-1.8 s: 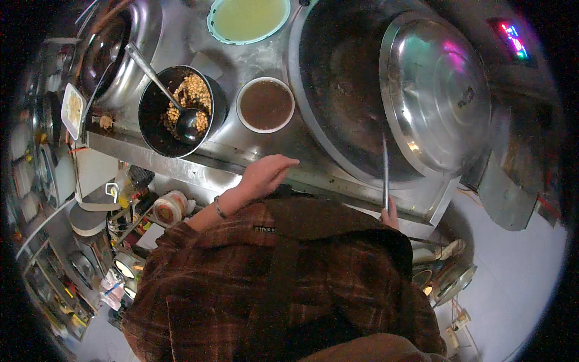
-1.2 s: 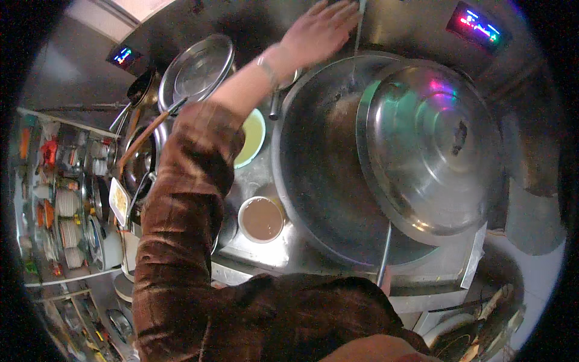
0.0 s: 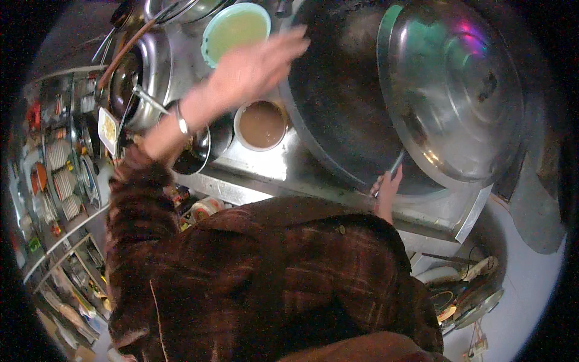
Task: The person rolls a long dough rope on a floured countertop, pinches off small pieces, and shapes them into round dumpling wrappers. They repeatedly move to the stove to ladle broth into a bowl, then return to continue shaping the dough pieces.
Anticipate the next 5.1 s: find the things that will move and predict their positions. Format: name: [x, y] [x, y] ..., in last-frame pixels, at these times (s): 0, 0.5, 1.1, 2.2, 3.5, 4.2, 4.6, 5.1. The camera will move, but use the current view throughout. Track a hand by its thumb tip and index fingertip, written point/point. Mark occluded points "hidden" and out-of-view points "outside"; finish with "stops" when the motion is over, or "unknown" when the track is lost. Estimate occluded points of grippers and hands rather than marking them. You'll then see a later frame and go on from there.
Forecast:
long-handled steel ladle: [400, 157] [369, 141] [353, 166] [369, 154] [363, 162] [361, 166] [368, 167] [367, 164]
left hand: [285, 72]/[303, 49] [260, 202]/[265, 186] [259, 218]/[264, 204] [260, 226]/[266, 213] [265, 223]/[269, 212] [268, 225]/[273, 215] stops
right hand: [386, 171]/[398, 164] [379, 159]/[377, 169] [370, 193]/[368, 199] [364, 213]/[380, 189] [364, 215]/[369, 213] [366, 217]/[367, 222] [375, 214]/[382, 211] [369, 217]/[375, 215]

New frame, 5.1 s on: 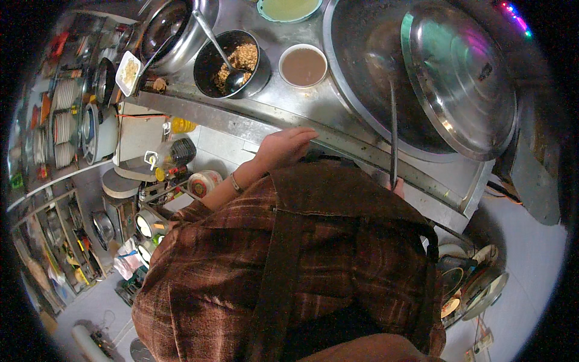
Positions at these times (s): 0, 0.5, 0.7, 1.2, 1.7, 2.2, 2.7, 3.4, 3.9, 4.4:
long-handled steel ladle: [394, 118] [327, 84] [318, 85] [317, 85] [329, 100] [329, 100] hidden hidden hidden hidden
long dough rope: hidden hidden hidden hidden hidden [340, 346] [340, 346] [339, 342] [332, 344] [328, 341]
left hand: [305, 147]/[315, 134] [298, 150]/[310, 137] [290, 151]/[302, 138] [288, 156]/[300, 144] [349, 187]/[363, 187] [329, 285]/[334, 290] [316, 335]/[316, 338] [332, 344]/[339, 346] [328, 346]/[332, 347] [317, 342]/[322, 346]
right hand: [387, 181]/[393, 180] [360, 150]/[366, 141] [353, 147]/[359, 136] [348, 146]/[354, 130] [364, 197]/[370, 190] [322, 290]/[326, 287] [299, 325]/[301, 323] [321, 347]/[326, 349] [314, 348]/[321, 350] [313, 342]/[320, 345]

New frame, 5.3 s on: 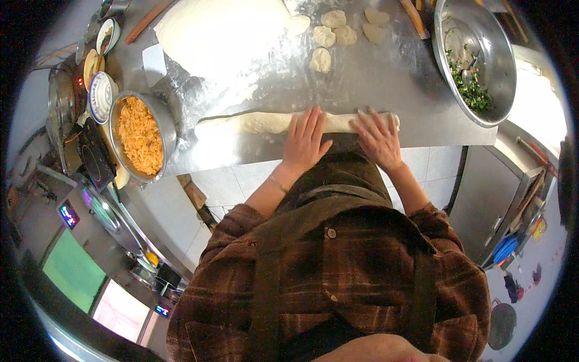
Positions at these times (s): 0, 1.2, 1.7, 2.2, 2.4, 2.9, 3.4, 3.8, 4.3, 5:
long dough rope: [297, 123] [304, 109] [283, 109] [289, 115] [285, 115] [270, 114] [274, 115] [279, 120] [269, 118] [283, 121]
small dough piece: hidden hidden [425, 66] [361, 52] stops
small dough piece: hidden hidden hidden hidden hidden [404, 104] [316, 66] stops
small dough piece: hidden hidden hidden hidden hidden hidden hidden hidden [378, 109] [290, 55]
left hand: [330, 134]/[325, 111] [385, 111]/[395, 89] [369, 116]/[377, 97] [365, 120]/[362, 97] [372, 121]/[375, 90] [366, 109]/[368, 100] [342, 116]/[338, 101] [361, 122]/[363, 92] [357, 106]/[361, 95] [347, 121]/[347, 100]
right hand: [361, 133]/[353, 114] [382, 108]/[387, 99] [410, 76]/[417, 51] [365, 107]/[371, 93] [366, 110]/[373, 97] [382, 125]/[379, 91] [347, 114]/[351, 94] [355, 113]/[362, 98] [363, 115]/[364, 100] [351, 110]/[357, 94]

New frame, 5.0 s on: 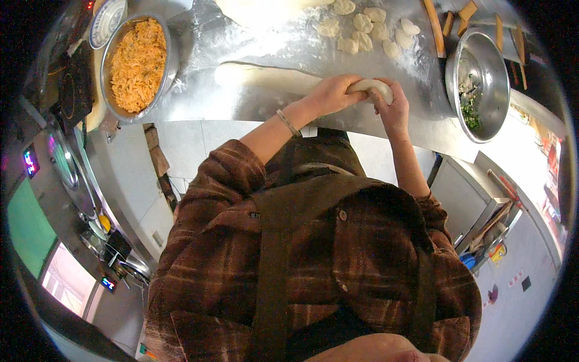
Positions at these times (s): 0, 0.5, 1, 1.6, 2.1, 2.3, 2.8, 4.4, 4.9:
long dough rope: [303, 83] [310, 83] [296, 81] [310, 85] [312, 87] [299, 83] [300, 86] [311, 85] [316, 91]
small dough piece: hidden hidden [404, 61] [373, 60] stops
small dough piece: hidden hidden hidden hidden hidden [407, 103] [324, 46] stops
left hand: [363, 101]/[366, 83] [376, 105]/[385, 87] [351, 103]/[360, 90] [362, 106]/[373, 81] [371, 101]/[377, 91] [368, 102]/[372, 95] [347, 103]/[346, 90] [349, 100]/[347, 86] [364, 110]/[369, 90]
right hand: [368, 93]/[375, 82] [375, 97]/[381, 91] [388, 68]/[401, 46] [368, 96]/[378, 87] [375, 101]/[377, 96] [402, 101]/[403, 88] [351, 98]/[359, 78] [352, 103]/[360, 87] [359, 98]/[366, 92]

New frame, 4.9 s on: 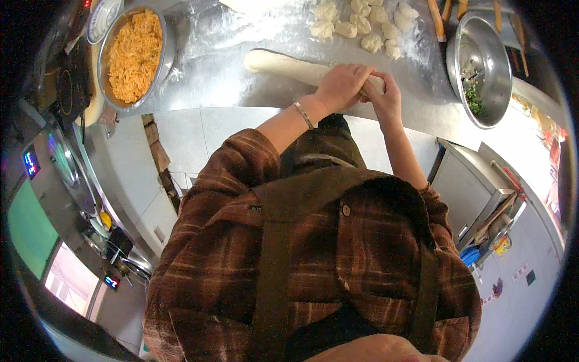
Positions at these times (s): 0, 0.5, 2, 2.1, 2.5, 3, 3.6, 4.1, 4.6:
long dough rope: [315, 74] [303, 70] [297, 70] [298, 72] stops
small dough piece: hidden [420, 61] hidden hidden [350, 48] stops
small dough scrap: hidden hidden [325, 27] [309, 31] [286, 30] stops
left hand: [365, 93]/[370, 72] [348, 90]/[357, 75] [356, 91]/[365, 72] [351, 92]/[358, 72] [335, 68]/[335, 69] [317, 63]/[321, 63] [326, 70]/[329, 60] [351, 67]/[352, 56] [427, 58]/[424, 38]
right hand: [360, 80]/[366, 75] [402, 65]/[414, 46] [329, 41]/[330, 11] [323, 40]/[319, 16] outside outside [381, 19]/[377, 19] [385, 54]/[391, 45] [423, 41]/[400, 29]

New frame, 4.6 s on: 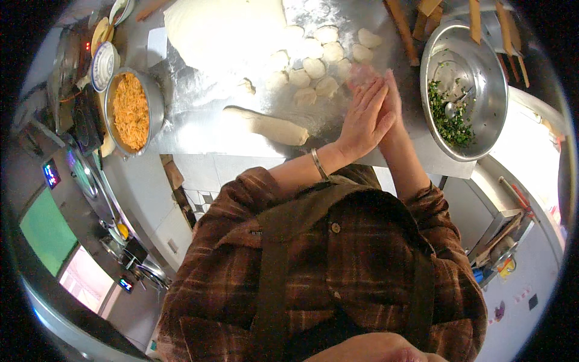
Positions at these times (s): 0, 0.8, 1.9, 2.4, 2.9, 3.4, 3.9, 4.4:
small dough piece: [360, 82] [370, 73] [370, 73] [370, 73] hidden hidden hidden hidden
left hand: [383, 97]/[380, 73] [375, 53]/[377, 37] [315, 76]/[317, 66] [317, 91]/[322, 82] [322, 101]/[329, 95] [377, 97]/[379, 73] [350, 78]/[359, 64] [373, 75]/[370, 53]
right hand: [383, 75]/[358, 64] [393, 72]/[384, 62] outside [349, 21]/[348, 18] [362, 58]/[366, 46] [382, 71]/[358, 61] [402, 63]/[392, 52] [374, 69]/[351, 62]

